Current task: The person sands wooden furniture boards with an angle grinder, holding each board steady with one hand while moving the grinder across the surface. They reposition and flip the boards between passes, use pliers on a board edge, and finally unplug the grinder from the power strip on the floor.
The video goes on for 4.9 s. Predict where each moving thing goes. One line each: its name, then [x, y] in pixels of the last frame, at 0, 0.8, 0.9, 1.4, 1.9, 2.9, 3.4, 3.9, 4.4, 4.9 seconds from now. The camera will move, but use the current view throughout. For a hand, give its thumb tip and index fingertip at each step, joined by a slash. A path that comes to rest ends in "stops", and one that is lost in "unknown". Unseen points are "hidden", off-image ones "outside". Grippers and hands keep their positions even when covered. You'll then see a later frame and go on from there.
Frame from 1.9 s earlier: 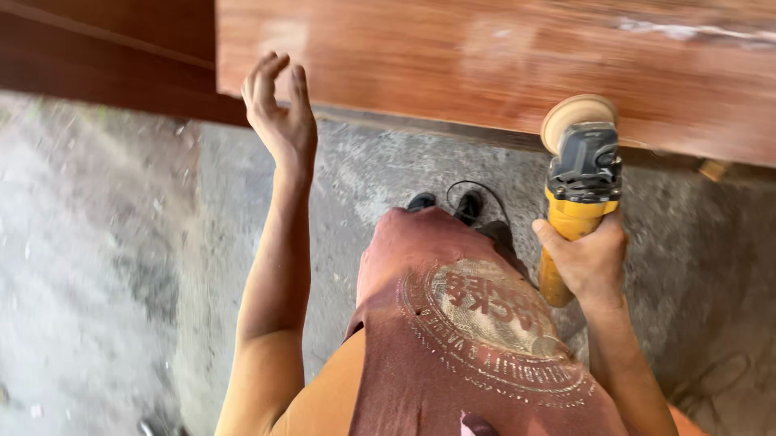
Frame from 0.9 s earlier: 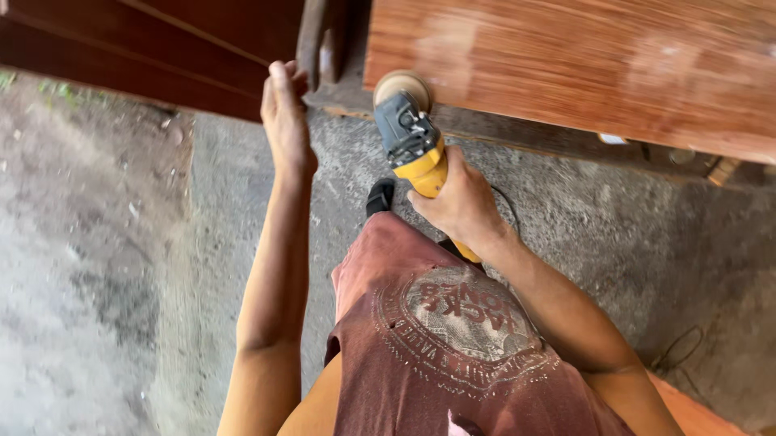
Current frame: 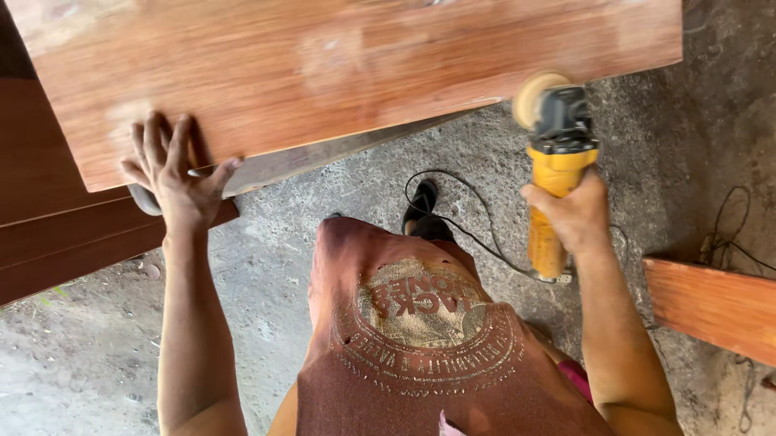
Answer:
yellow angle grinder with cord: [560, 170] [525, 158] [523, 158] [476, 79] [553, 65] [644, 8] [637, 1] [578, 58] [716, 156] [676, 203]
left hand: [245, 165]/[189, 120] [394, 142]/[355, 59] [394, 149]/[358, 67] [401, 142]/[368, 87] [383, 140]/[372, 96] [395, 151]/[364, 96] [403, 150]/[367, 93] [459, 164]/[443, 84] [556, 260]/[623, 206] [543, 261]/[607, 245]
right hand: [526, 190]/[548, 163] [508, 194]/[518, 155] [509, 193]/[521, 152] [455, 118]/[467, 95] [522, 100]/[533, 77] [619, 37]/[628, 23] [598, 34]/[609, 18] [541, 86]/[556, 63] [662, 156]/[681, 152] [637, 194]/[654, 194]

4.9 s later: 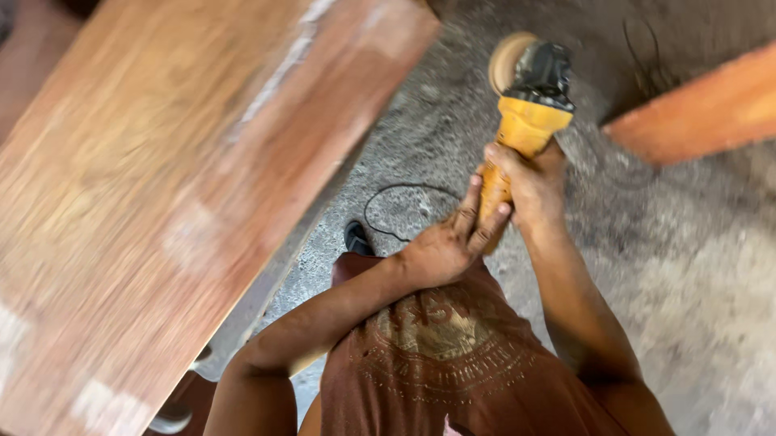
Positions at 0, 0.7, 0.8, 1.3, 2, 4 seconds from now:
yellow angle grinder with cord: [525, 131] [682, 126] [754, 71] outside outside [614, 174]
left hand: [481, 239]/[505, 200] [684, 184]/[672, 165] [741, 125]/[728, 98] outside [705, 11]/[686, 6] [606, 176]/[619, 163]
right hand: [493, 146]/[507, 134] [642, 216]/[587, 185] [574, 236]/[538, 224] [770, 277]/[762, 279] outside [604, 226]/[603, 225]

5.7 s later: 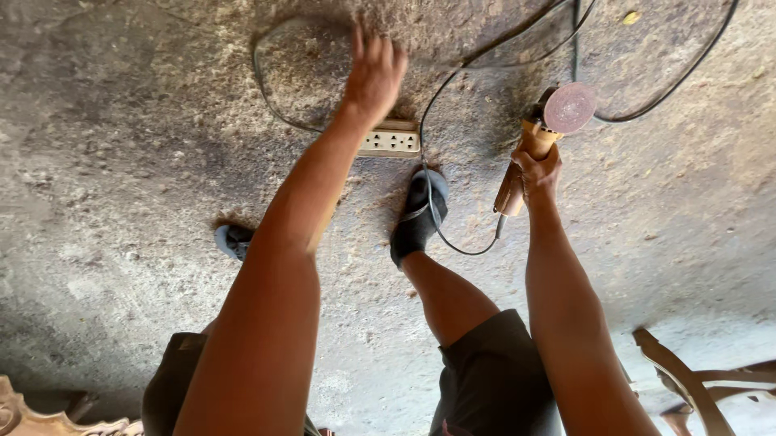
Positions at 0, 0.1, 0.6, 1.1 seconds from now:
yellow angle grinder with cord: [537, 143] [531, 143] [519, 145] [519, 145]
left hand: [417, 41]/[420, 8] [413, 114]/[416, 115] [294, 65]/outside [273, 219]/[279, 186]
right hand: [505, 130]/[528, 109] [500, 125]/[521, 105] [485, 141]/[566, 127] [233, 276]/[243, 219]

